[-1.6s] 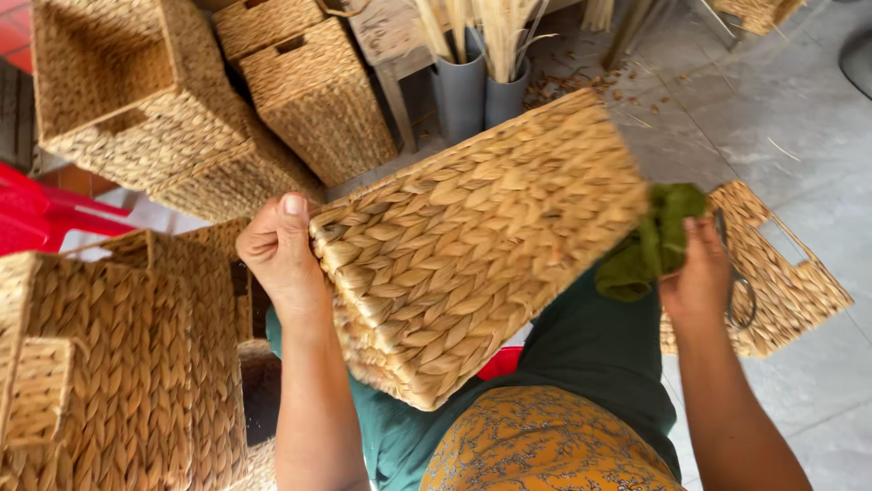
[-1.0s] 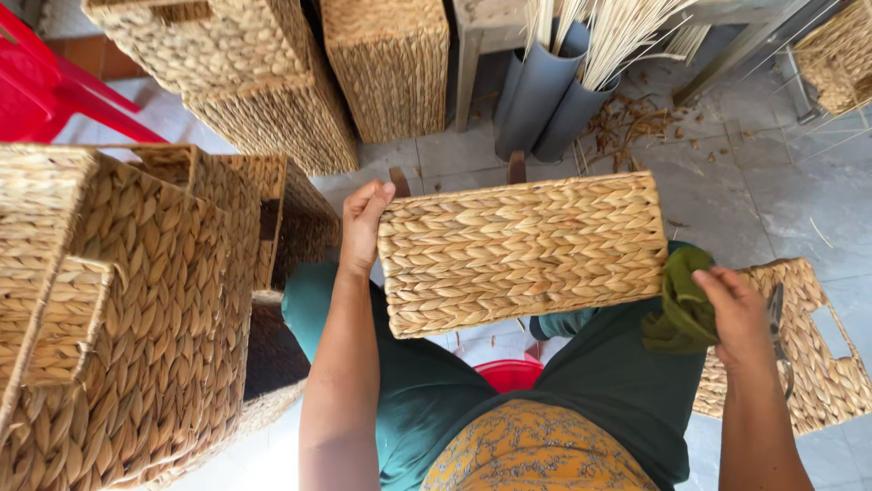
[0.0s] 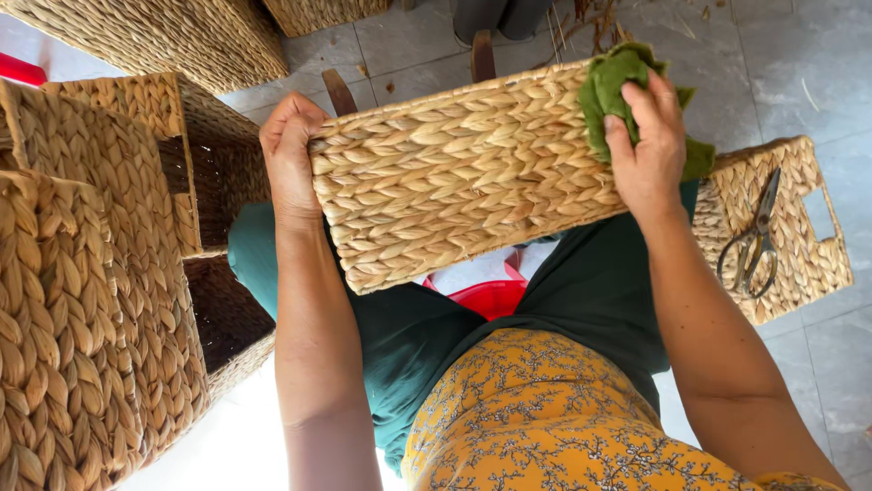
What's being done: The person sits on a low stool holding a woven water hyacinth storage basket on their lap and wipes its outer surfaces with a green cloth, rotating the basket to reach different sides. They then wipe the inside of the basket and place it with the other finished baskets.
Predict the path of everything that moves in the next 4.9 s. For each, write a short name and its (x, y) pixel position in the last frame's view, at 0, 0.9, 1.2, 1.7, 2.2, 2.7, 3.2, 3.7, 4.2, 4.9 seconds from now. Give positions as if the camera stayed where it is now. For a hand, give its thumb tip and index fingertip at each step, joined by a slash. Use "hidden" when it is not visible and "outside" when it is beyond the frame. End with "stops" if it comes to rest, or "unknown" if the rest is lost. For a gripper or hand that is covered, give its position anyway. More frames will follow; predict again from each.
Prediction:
green cloth: (627, 102) (621, 162) (561, 184) (501, 184) (561, 141) (502, 114) (569, 101) (473, 112) (576, 115) (615, 121)
right hand: (613, 118)/(624, 91) (597, 195)/(606, 175) (501, 241)/(499, 222) (480, 240)/(475, 219) (502, 179)/(504, 151) (476, 158)/(472, 128) (496, 146)/(496, 118) (459, 171)/(454, 138) (519, 154)/(522, 129) (588, 171)/(598, 145)

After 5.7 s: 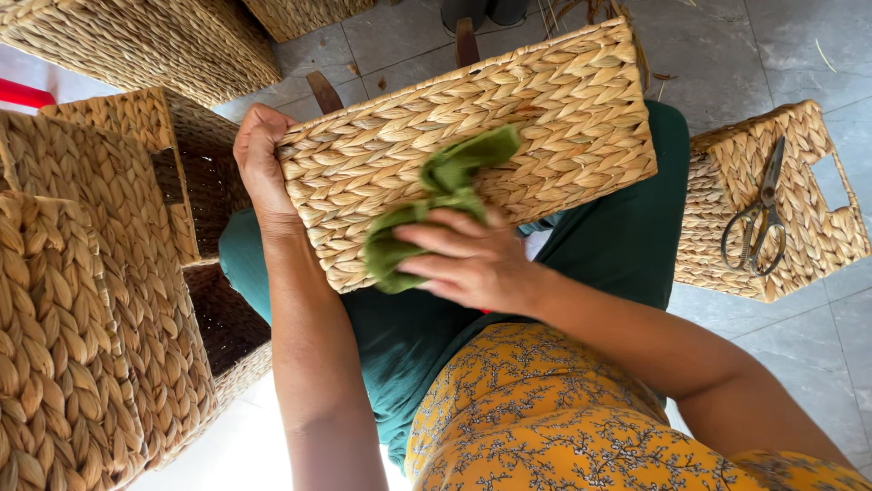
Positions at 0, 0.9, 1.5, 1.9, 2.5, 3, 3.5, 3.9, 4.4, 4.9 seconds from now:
green cloth: (433, 205) (375, 185) (607, 68) (383, 158) (619, 105) (400, 207) (570, 111) (414, 122) (601, 86) (412, 120)
left hand: (276, 128)/(282, 138) (270, 121)/(276, 134) (283, 121)/(291, 129) (271, 125)/(278, 134) (282, 120)/(289, 129) (281, 123)/(287, 132) (295, 103)/(320, 111) (285, 104)/(310, 114) (297, 115)/(314, 109) (286, 127)/(306, 114)
right hand: (423, 285)/(405, 265) (354, 262)/(331, 226) (575, 87)/(588, 60) (357, 247)/(337, 216) (559, 168)/(566, 142) (403, 289)/(381, 263) (503, 174)/(507, 144) (392, 202)/(380, 167) (536, 131)/(543, 99) (397, 203)/(386, 170)

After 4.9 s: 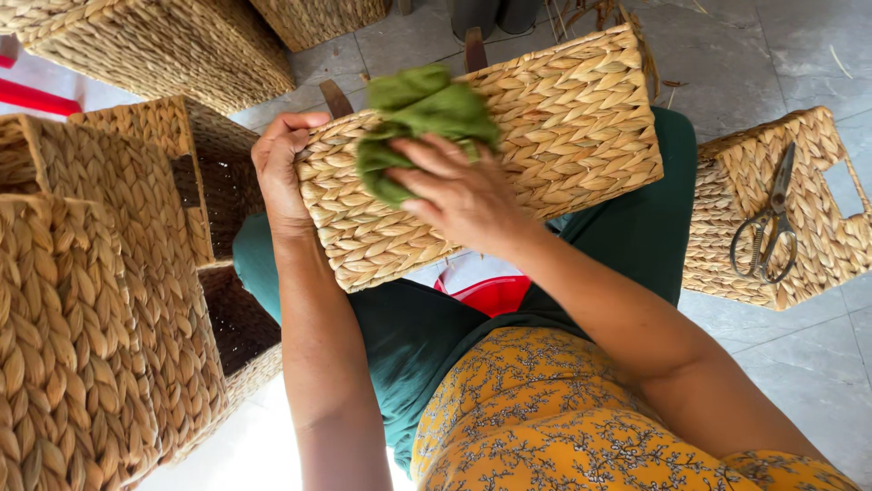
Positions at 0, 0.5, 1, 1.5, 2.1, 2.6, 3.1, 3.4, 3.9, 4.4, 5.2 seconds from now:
woven water hyacinth basket: (481, 158) (476, 160) (469, 163) (434, 165) (430, 167) (435, 167) (438, 167) (443, 168) (436, 169) (443, 169) (447, 170)
green cloth: (420, 127) (606, 115) (430, 175) (611, 121) (447, 168) (553, 119) (541, 100) (599, 82) (426, 136) (590, 69) (570, 83)
left hand: (299, 134)/(318, 121) (300, 131)/(320, 118) (282, 138)/(305, 126) (277, 133)/(297, 119) (265, 128)/(286, 116) (272, 129)/(294, 114) (277, 132)/(296, 117) (281, 130)/(302, 115) (271, 130)/(291, 116) (283, 129)/(302, 115) (282, 124)/(303, 117)
right hand: (404, 208)/(394, 175) (553, 158)/(556, 130) (432, 259)/(408, 236) (552, 178)/(561, 153) (440, 233)/(432, 210) (489, 181)/(492, 150) (496, 159)/(499, 128) (545, 128)/(555, 97) (376, 198)/(365, 173) (523, 124)/(529, 93) (508, 129)/(513, 99)

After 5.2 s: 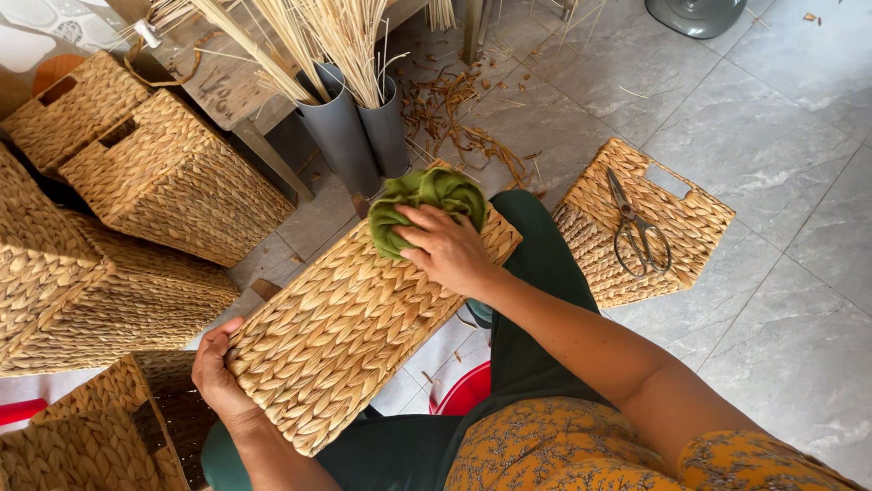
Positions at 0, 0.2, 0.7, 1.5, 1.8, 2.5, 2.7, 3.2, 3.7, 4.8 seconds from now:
woven water hyacinth basket: (372, 308) (370, 307) (371, 307) (359, 316) (352, 318) (383, 284) (391, 279) (397, 215) (385, 289) (374, 293)
green cloth: (425, 209) (403, 234) (358, 270) (331, 361) (434, 255) (477, 219) (507, 228) (561, 221) (604, 161) (411, 301)
left hand: (217, 339)/(234, 325) (208, 339)/(233, 323) (211, 347)/(231, 330) (197, 356)/(218, 339) (198, 350)/(219, 333) (424, 174)/(409, 178) (418, 168)/(399, 189) (213, 175)/(242, 197) (181, 273)/(220, 283) (219, 308)/(249, 327)
right hand: (398, 259)/(391, 236) (357, 307)/(345, 280) (358, 335)/(344, 318) (361, 452)/(330, 436) (448, 304)/(439, 290) (487, 252)/(483, 237) (524, 239)/(519, 224) (612, 198)/(589, 170) (658, 191)/(625, 134) (381, 361)/(369, 356)

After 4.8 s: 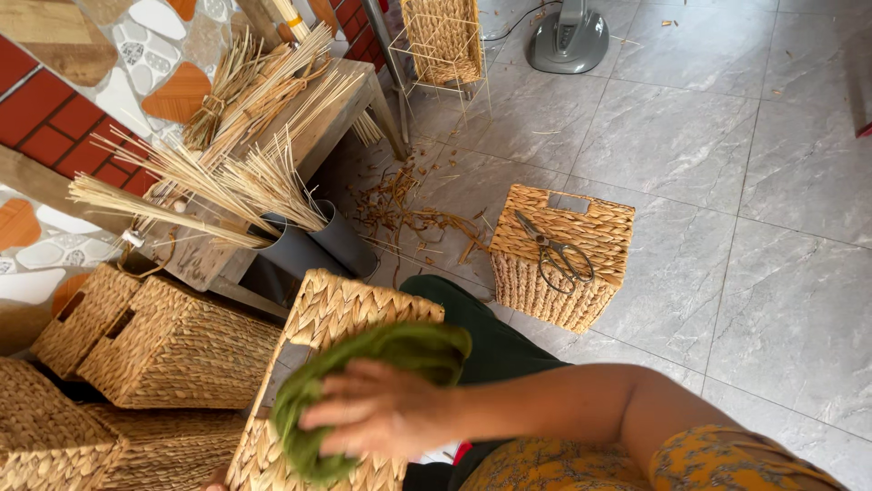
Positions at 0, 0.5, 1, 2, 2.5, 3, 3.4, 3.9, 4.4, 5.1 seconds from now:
woven water hyacinth basket: (341, 389) (356, 401) (364, 370) (365, 370) (368, 368) (365, 369) (365, 369) (366, 371) (361, 374) (358, 387)
green cloth: (361, 386) (372, 339) (377, 371) (395, 295) (385, 432) (410, 286) (384, 413) (410, 277) (374, 449) (394, 359)
left hand: (202, 447)/(234, 456) outside/(254, 483) (239, 471)/(265, 486) (253, 456)/(274, 475) (246, 465)/(271, 484) (249, 453)/(273, 472) (239, 471)/(269, 462) (240, 461)/(266, 477) (229, 476)/(263, 486) (229, 476)/(262, 488)
right hand: (349, 449)/(331, 448) (381, 407)/(357, 398) (387, 426)/(366, 423) (397, 323)/(374, 317) outside (423, 320)/(406, 310) outside (413, 320)/(394, 308) outside (394, 441)/(375, 434)

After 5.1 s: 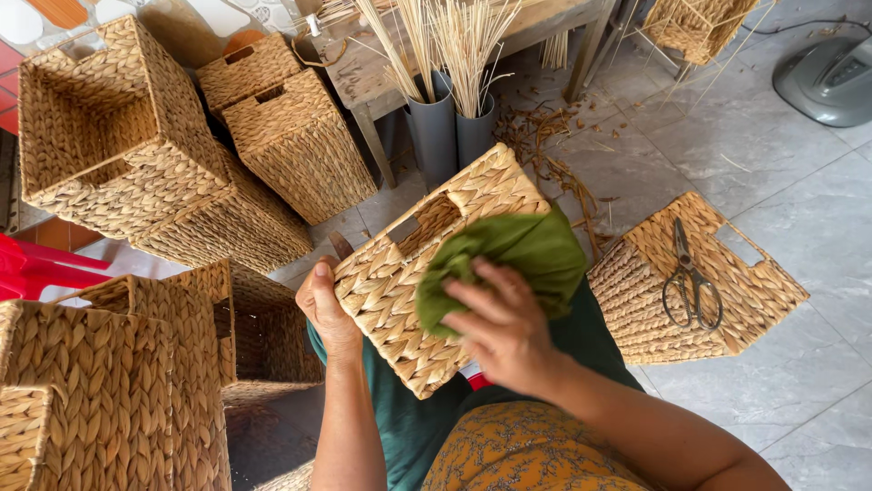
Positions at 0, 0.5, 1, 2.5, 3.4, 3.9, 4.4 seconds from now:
woven water hyacinth basket: (452, 270) (461, 264) (453, 267) (464, 262) (468, 260) (454, 281) (438, 247)
green cloth: (504, 269) (523, 260) (495, 281) (563, 219) (568, 221) (564, 225) (606, 224)
left hand: (322, 266)/(336, 293) (329, 266)/(341, 293) (320, 266)/(336, 292) (331, 262)/(345, 289) (351, 243)/(362, 262) (400, 228)/(390, 233) (281, 262)/(294, 264)
right hand: (460, 332)/(450, 317) (502, 296)/(487, 283) (446, 360)/(431, 347) (539, 257)/(534, 239) (564, 253)/(567, 236) (571, 239)/(566, 221) (617, 185)/(608, 173)

